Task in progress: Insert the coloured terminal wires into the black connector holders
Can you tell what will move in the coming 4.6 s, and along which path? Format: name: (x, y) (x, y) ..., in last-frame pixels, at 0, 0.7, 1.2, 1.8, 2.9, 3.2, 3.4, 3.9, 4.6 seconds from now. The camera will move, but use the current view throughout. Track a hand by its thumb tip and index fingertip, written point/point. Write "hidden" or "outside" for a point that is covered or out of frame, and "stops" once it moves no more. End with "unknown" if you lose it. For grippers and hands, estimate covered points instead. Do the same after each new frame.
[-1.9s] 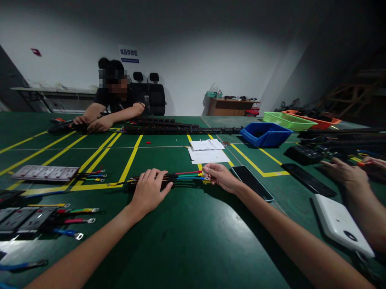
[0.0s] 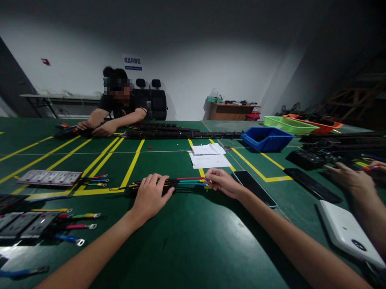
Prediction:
right hand: (205, 177)/(208, 179) (206, 178)/(208, 180) (206, 182)/(205, 177) (204, 175)/(206, 179) (204, 180)/(202, 177) (204, 179)/(202, 176) (204, 176)/(203, 176) (205, 175)/(200, 176) (203, 180)/(202, 181)

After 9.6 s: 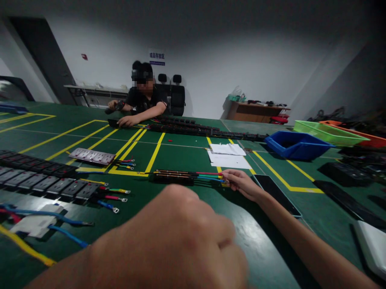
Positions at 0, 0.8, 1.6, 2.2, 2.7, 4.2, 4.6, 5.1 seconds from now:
left hand: outside/(217, 282) (170, 169)/(168, 170) (175, 174)/(177, 171) (173, 176)/(174, 173) (172, 176)/(174, 174) (196, 177)/(195, 172) (196, 177)/(196, 172) (196, 177)/(193, 170)

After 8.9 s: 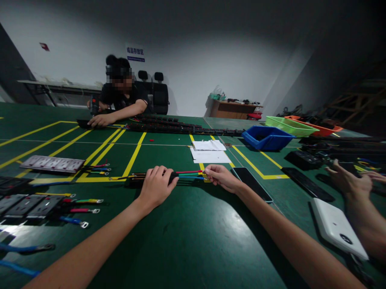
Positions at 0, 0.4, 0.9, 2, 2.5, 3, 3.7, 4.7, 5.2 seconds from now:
right hand: (205, 171)/(207, 175) (205, 171)/(207, 175) (205, 171)/(206, 175) (204, 172)/(205, 175) (204, 172)/(205, 174) (202, 169)/(200, 167) (204, 179)/(208, 180) (207, 176)/(207, 176) (203, 167)/(206, 167)

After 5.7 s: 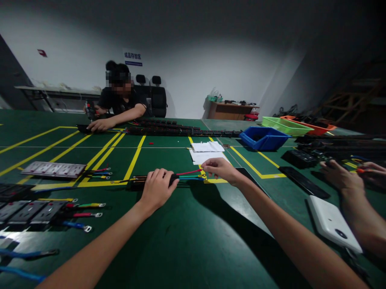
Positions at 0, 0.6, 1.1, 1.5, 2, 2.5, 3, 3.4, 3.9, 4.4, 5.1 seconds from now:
right hand: (202, 169)/(202, 169) (204, 172)/(206, 175) (203, 170)/(204, 171) (206, 181)/(209, 183) (205, 179)/(210, 183) (202, 173)/(206, 176) (201, 171)/(206, 174) (200, 175)/(205, 175) (201, 167)/(204, 171) (200, 172)/(202, 173) (200, 166)/(203, 169)

